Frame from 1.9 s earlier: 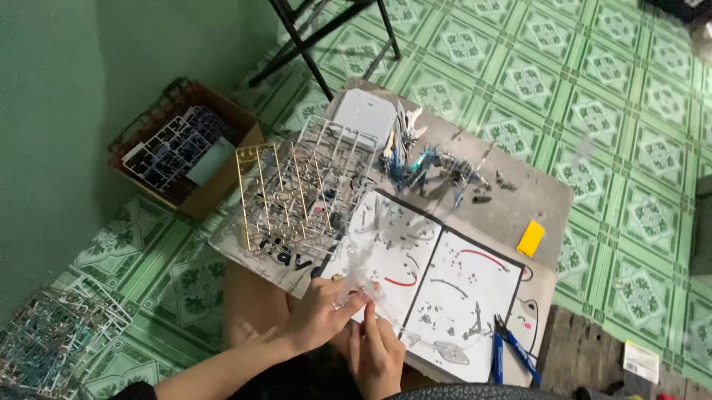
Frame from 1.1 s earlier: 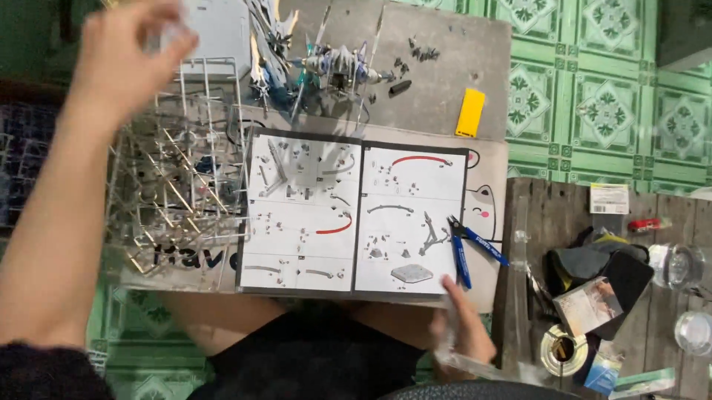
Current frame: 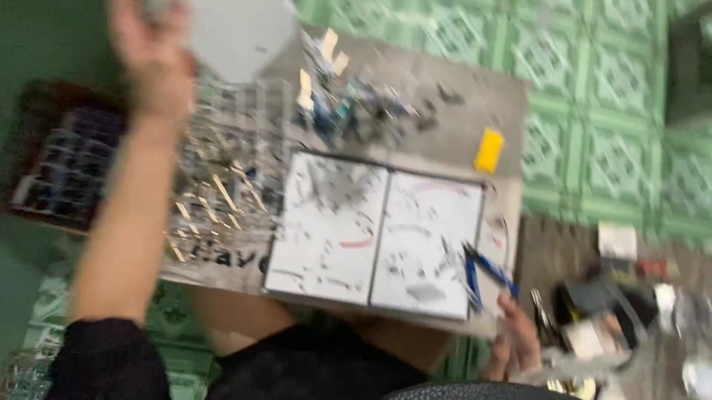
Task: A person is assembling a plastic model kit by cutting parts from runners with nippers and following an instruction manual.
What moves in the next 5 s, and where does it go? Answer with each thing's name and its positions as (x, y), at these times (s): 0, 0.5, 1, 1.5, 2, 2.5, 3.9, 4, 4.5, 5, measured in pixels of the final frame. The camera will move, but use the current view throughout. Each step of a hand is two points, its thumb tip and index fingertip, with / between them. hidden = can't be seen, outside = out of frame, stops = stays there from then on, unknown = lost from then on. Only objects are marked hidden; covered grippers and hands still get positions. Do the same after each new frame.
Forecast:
grey octagonal display base: (239, 33) (301, 228) (376, 250) (366, 244) (364, 247) (356, 271) (375, 279) (376, 280) (379, 284) (374, 279)
clear plastic stand arm with curved rods: hidden (612, 387) (619, 351) (637, 363) (620, 371) (601, 321) (473, 387) (468, 389) (446, 387) (460, 384)
left hand: (183, 4)/outside (269, 240)/(250, 212) (355, 247)/(350, 222) (349, 249)/(344, 222) (344, 250)/(344, 227) (348, 259)/(348, 259) (379, 321)/(389, 301) (383, 326)/(390, 306) (390, 329)/(391, 304) (384, 316)/(385, 283)
right hand: (503, 335)/(506, 314) (537, 347)/(544, 338) (550, 344)/(550, 335) (564, 362)/(570, 338) (560, 365)/(567, 337) (524, 339)/(531, 311) (407, 332)/(419, 325) (408, 333)/(419, 327) (402, 338)/(416, 328) (398, 322)/(408, 315)

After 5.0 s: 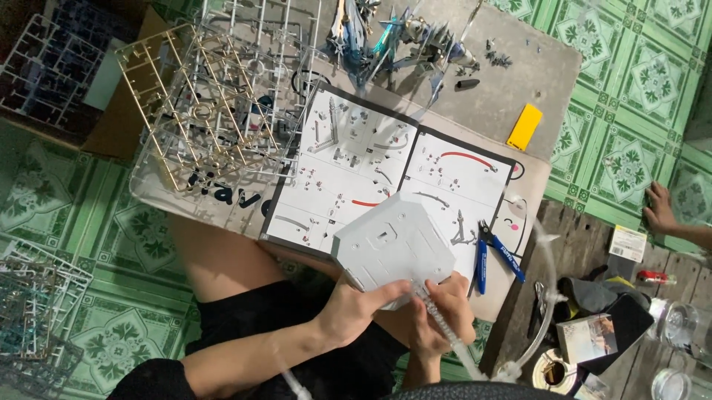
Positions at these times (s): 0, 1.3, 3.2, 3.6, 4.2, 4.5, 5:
grey octagonal display base: (394, 247) (392, 276) (388, 285) (436, 289) (441, 221) (443, 233) (439, 234)
clear plastic stand arm with curved rods: (478, 367) (577, 352) (528, 338) (586, 338) (514, 250) (521, 251) (513, 243)
left hand: (406, 286)/(407, 253) (355, 323)/(409, 247) (378, 226)/(407, 249) (400, 334)/(428, 309) (435, 257)/(446, 229) (444, 261)/(451, 229) (422, 276)/(453, 207)
right hand: (417, 295)/(429, 289) (439, 315)/(444, 287) (407, 300)/(429, 258) (488, 311)/(466, 303) (474, 255)/(473, 239) (492, 254)/(496, 228) (512, 259)/(521, 233)

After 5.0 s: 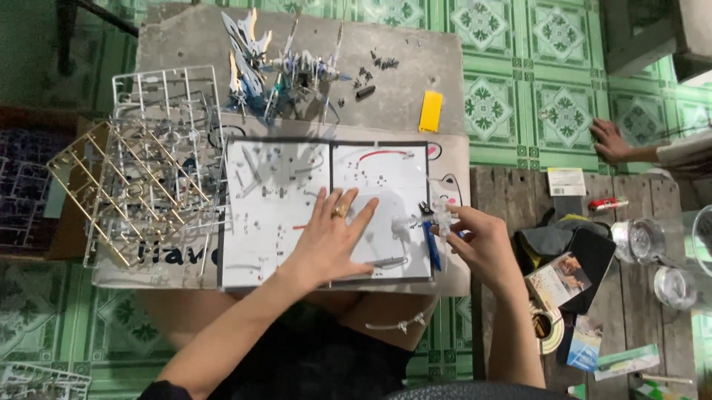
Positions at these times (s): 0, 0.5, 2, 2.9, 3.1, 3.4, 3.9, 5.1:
grey octagonal display base: (373, 230) (349, 232) (314, 230) (292, 217) (294, 217) (290, 215) (314, 217) (315, 219)
clear plastic stand arm with curved rods: (441, 217) (401, 189) (297, 171) (282, 167) (285, 166) (284, 165) (300, 163) (314, 160)
left hand: (371, 274)/(375, 202) (374, 270)/(331, 208) (350, 261)/(313, 205) (312, 253)/(277, 202) (315, 253)/(280, 203) (315, 255)/(280, 203) (331, 259)/(312, 215) (316, 320)/(325, 302)
right hand: (445, 232)/(445, 206) (402, 192)/(392, 170) (474, 209)/(479, 185) (381, 257)/(380, 246) (385, 260)/(385, 247) (415, 243)/(438, 220) (423, 241)/(436, 222) unknown

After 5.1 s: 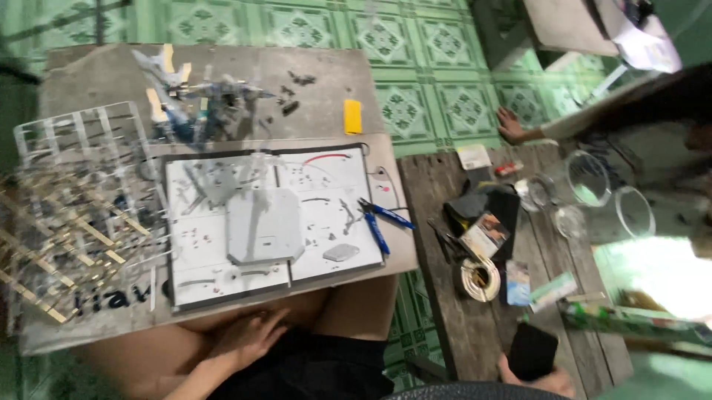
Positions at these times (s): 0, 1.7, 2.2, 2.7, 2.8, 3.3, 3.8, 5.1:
clear plastic stand arm with curved rods: (254, 172) (254, 172) (254, 172) (254, 172) (254, 172) (284, 164) (285, 169) (255, 175)
left hand: (285, 331)/(291, 312) (276, 325)/(282, 320) (272, 331)/(278, 328) (182, 302)/(196, 296) (178, 242)/(178, 217) (256, 174)/(262, 143) (263, 173)/(268, 157) (187, 302)/(187, 293)

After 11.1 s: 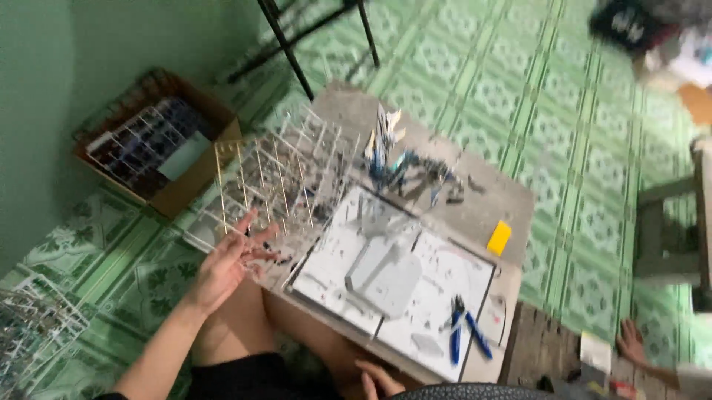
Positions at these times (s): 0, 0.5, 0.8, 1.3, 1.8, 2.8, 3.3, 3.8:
clear plastic runner: (291, 206) (238, 175) (220, 185) (239, 191) (248, 173) (266, 185) (247, 199) (210, 208)
left hand: (243, 241)/(255, 210) (192, 228)/(211, 190) (178, 239)/(199, 198) (190, 261)/(213, 218) (188, 240)/(209, 202) (224, 238)/(238, 202) (199, 261)/(219, 225) (148, 280)/(173, 239)

